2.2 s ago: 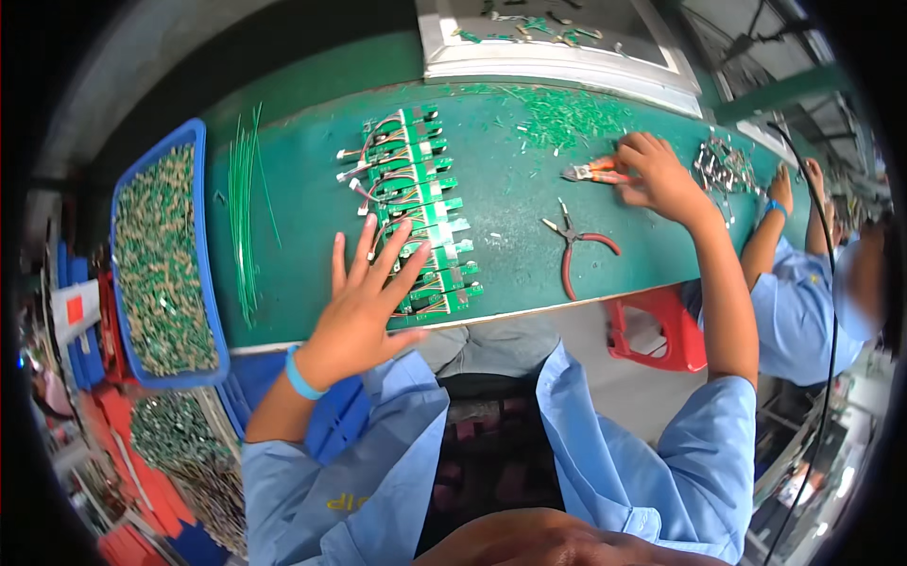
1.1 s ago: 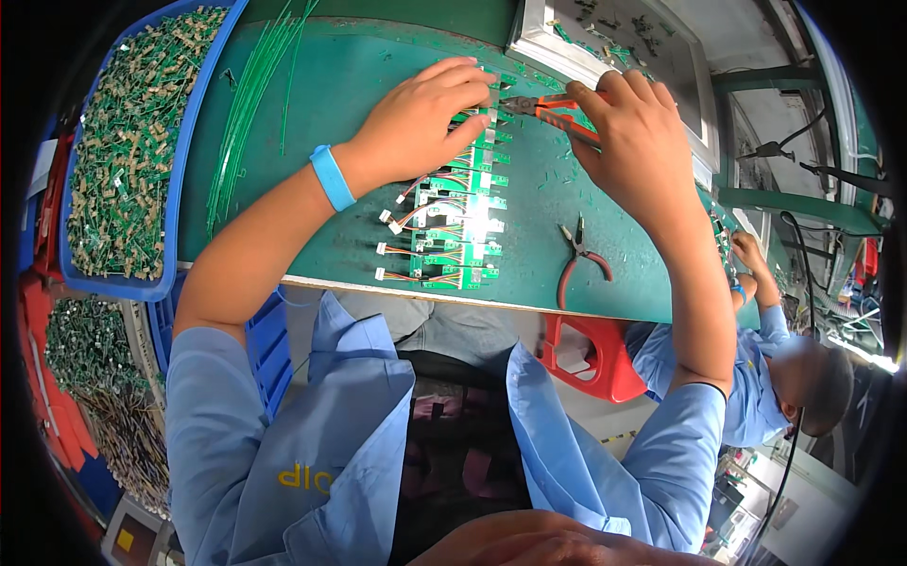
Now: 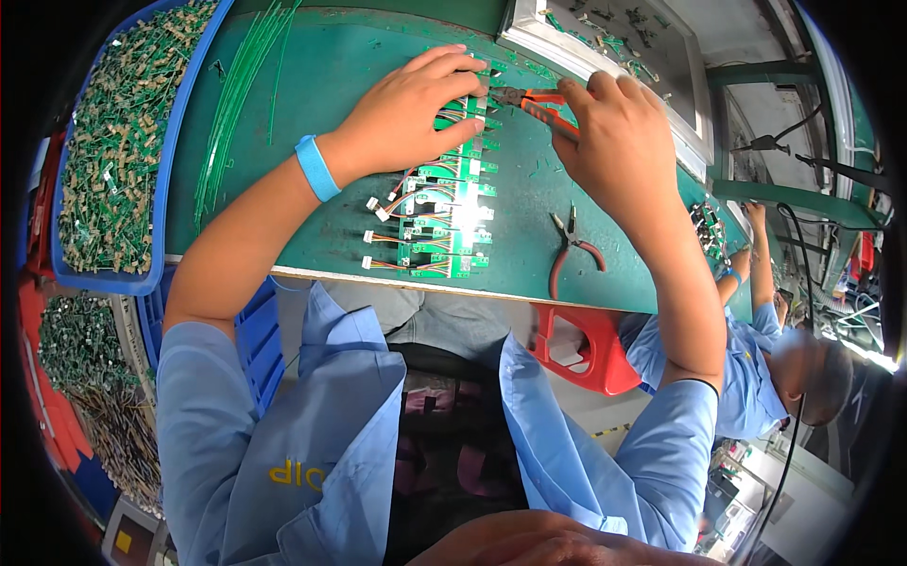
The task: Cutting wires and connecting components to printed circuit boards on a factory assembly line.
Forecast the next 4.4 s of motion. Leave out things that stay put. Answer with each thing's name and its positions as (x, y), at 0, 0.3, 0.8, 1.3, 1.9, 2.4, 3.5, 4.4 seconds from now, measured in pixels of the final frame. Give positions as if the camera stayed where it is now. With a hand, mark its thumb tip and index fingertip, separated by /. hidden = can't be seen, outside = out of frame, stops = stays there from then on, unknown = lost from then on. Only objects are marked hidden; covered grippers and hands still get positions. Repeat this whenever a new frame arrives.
orange-handled cutters: (539, 105) (577, 124) (560, 141) (537, 190) (531, 232) (569, 261) (518, 296) (538, 270)
left hand: (469, 120)/(475, 98) (470, 119)/(474, 94) (466, 124)/(471, 94) (468, 148)/(494, 89) (479, 198)/(518, 137) (475, 238)/(527, 175) (495, 270)/(504, 203) (478, 270)/(504, 204)
right hand: (573, 125)/(570, 85) (613, 149)/(614, 108) (580, 203)/(582, 161) (575, 213)/(564, 168) (572, 261)/(560, 212) (594, 294)/(595, 248) (504, 325)/(493, 301) (527, 297)/(512, 284)

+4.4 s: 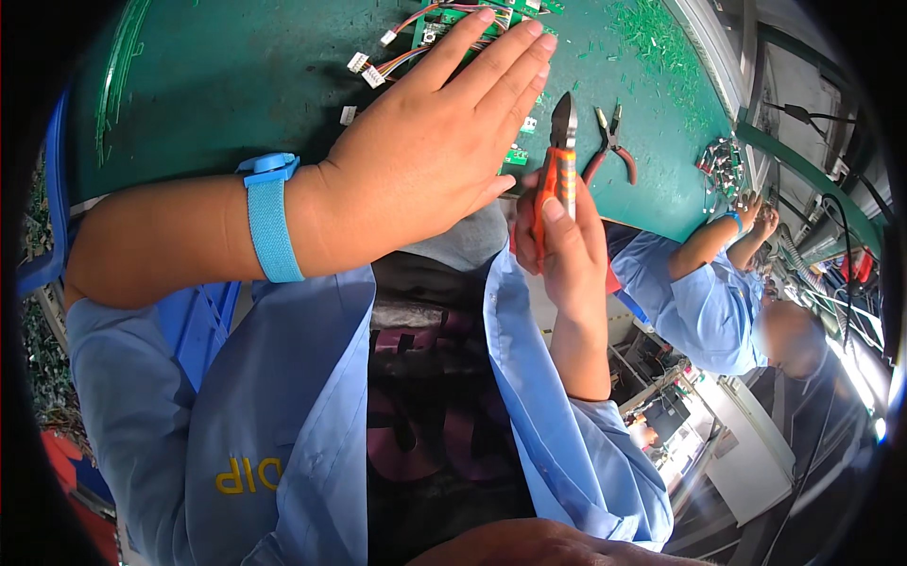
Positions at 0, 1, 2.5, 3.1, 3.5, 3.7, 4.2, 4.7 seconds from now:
green circuit board panel with wires: (475, 28) (475, 28) (475, 28) (475, 28) (452, 6) (517, 25) (517, 25) (580, 77)
orange-handled cutters: (558, 167) (581, 90) (579, 21) (689, 145) stops
left hand: (487, 158)/(537, 77) (541, 124)/(554, 18) (546, 54)/outside outside outside (224, 73)/(207, 89) (343, 115)/(334, 32) (540, 1)/outside
right hand: (547, 201)/(526, 181) (583, 107)/(543, 110) (594, 32)/(550, 44) (610, 168)/(636, 149) (547, 125)/(514, 104) (637, 98)/(627, 74) (604, 77)/(572, 34) (666, 12)/outside

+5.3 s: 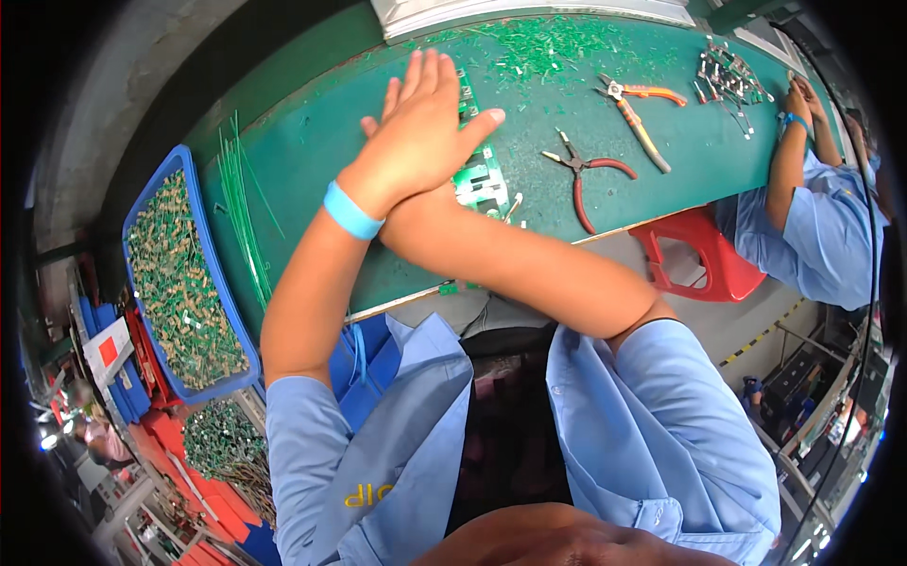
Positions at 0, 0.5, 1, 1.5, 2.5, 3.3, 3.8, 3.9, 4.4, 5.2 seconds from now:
green circuit board panel with wires: (475, 173) (466, 184) (485, 181) (510, 192) (510, 192) (510, 192) (510, 192) (510, 192) (482, 162) (487, 169)
red-handled small pliers: (582, 170) (593, 142) (600, 121) (507, 85) (518, 121) (539, 156) (566, 163) (572, 192) (554, 209) (575, 231)
left hand: (485, 122)/(448, 62) (492, 181)/(452, 76) (506, 172)/(452, 91) (511, 166)/(459, 92) (479, 151)/(458, 91) (482, 142)/(455, 80) (480, 145)/(455, 83) (483, 153)/(458, 87) (533, 246)/(499, 161) (511, 225)/(489, 154)
right hand: (361, 206)/(347, 163) (518, 211)/(516, 167) (598, 164)/(599, 130) (520, 84)/(540, 102) (538, 126)/(568, 141) (549, 164)/(576, 180) (576, 182)/(595, 195) (584, 198)/(597, 213) (565, 217)/(578, 230) (592, 236)/(615, 250)

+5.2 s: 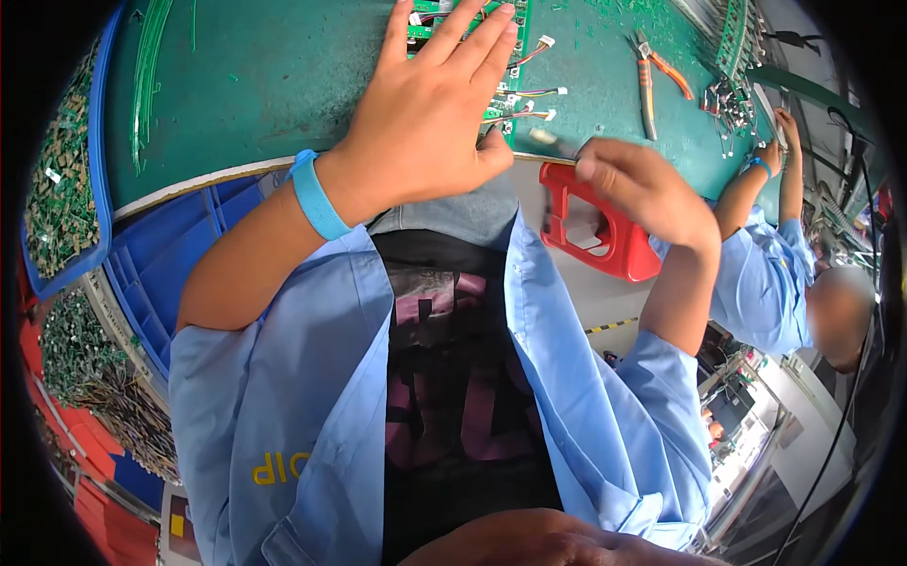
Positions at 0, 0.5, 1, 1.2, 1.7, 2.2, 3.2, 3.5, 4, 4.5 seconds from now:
green circuit board panel with wires: (475, 50) (467, 41) (465, 24) (470, 19) (469, 12) (469, 12) (463, 25) (470, 26) stops
red-handled small pliers: (564, 147) (538, 161) (618, 107) (591, 70) stops
narrow green circuit board strip: hidden hidden hidden hidden hidden hidden (512, 4) (542, 12) outside hidden
left hand: (493, 113)/(511, 29) (485, 105)/(507, 29) (477, 102)/(515, 28) (478, 97)/(515, 23) (479, 103)/(509, 18) (481, 105)/(503, 23) (514, 63)/outside (509, 54)/outside outside outside
right hand: (580, 161)/(590, 185) (550, 187)/(565, 205) (612, 129)/(617, 139) (588, 67)/(606, 60) (538, 7)/(526, 23) (513, 23)/(529, 55) outside/(528, 1) outside outside outside

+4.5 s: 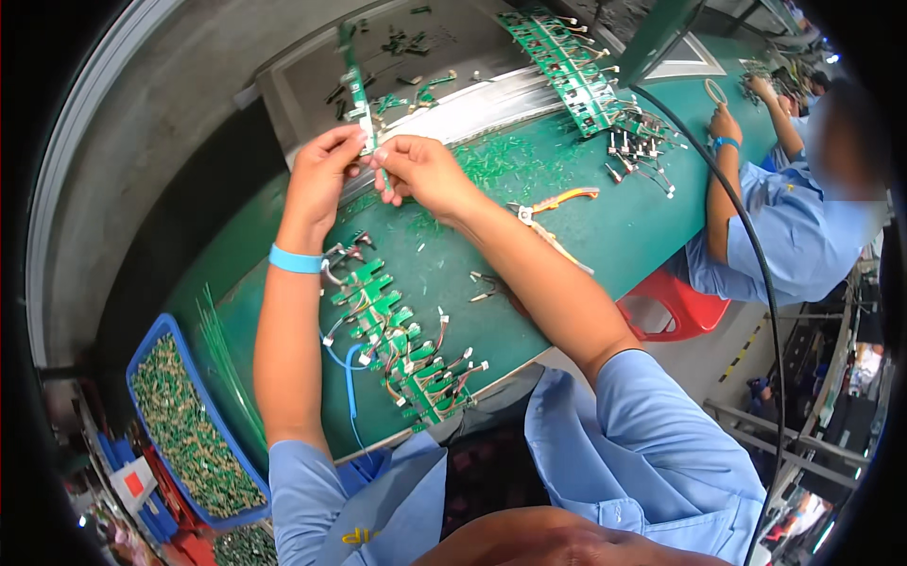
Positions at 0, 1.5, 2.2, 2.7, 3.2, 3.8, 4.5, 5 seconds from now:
green circuit board panel with wires: (400, 344) (400, 344) (400, 344) (400, 344) (400, 344) (410, 316) (405, 332) (405, 332)
narrow green circuit board strip: (361, 106) (324, 125) (324, 151) (376, 74) hidden hidden hidden hidden
left hand: (360, 143)/(366, 135) (306, 110)/(318, 109) (267, 122)/(282, 108) (313, 120)/(318, 131) unknown
right hand: (376, 157)/(370, 169) (385, 193)/(387, 197) (382, 205)/(380, 215) (413, 165)/(408, 168) (419, 228)/(419, 218) (487, 392)/(493, 388) (455, 203)/(456, 181) (573, 264)/(569, 205)

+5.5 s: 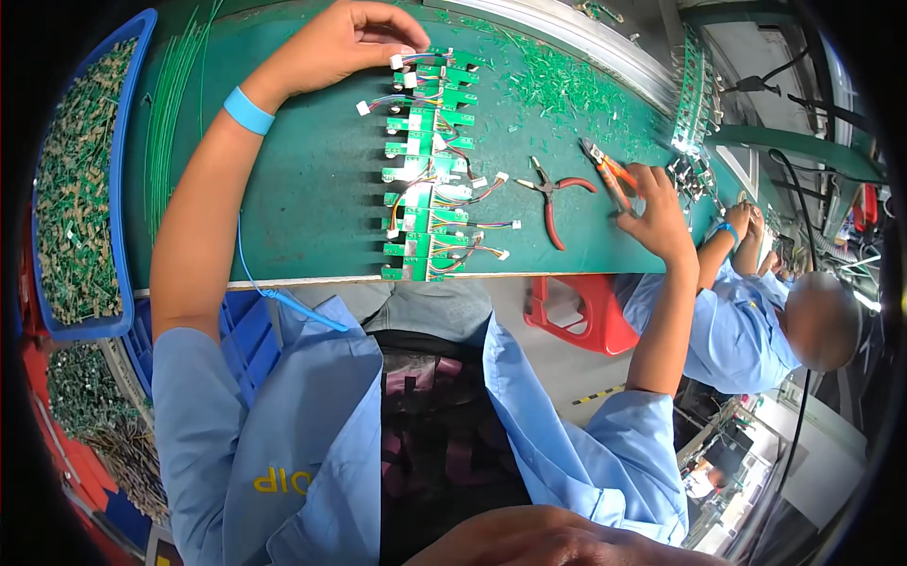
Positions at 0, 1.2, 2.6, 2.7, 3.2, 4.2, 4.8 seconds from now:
orange-handled cutters: (609, 170) (566, 110) (503, 183) (499, 181) (502, 191) (506, 234) (499, 294)
left hand: (405, 52)/(423, 46) (437, 74)/(473, 51) (439, 269)/(437, 166) stops
right hand: (621, 215)/(629, 168) (588, 139)/(604, 102) (540, 201)/(545, 156) (539, 198)/(543, 154) (537, 211)/(554, 185) (546, 273)/(560, 233) (528, 299)/(543, 256)

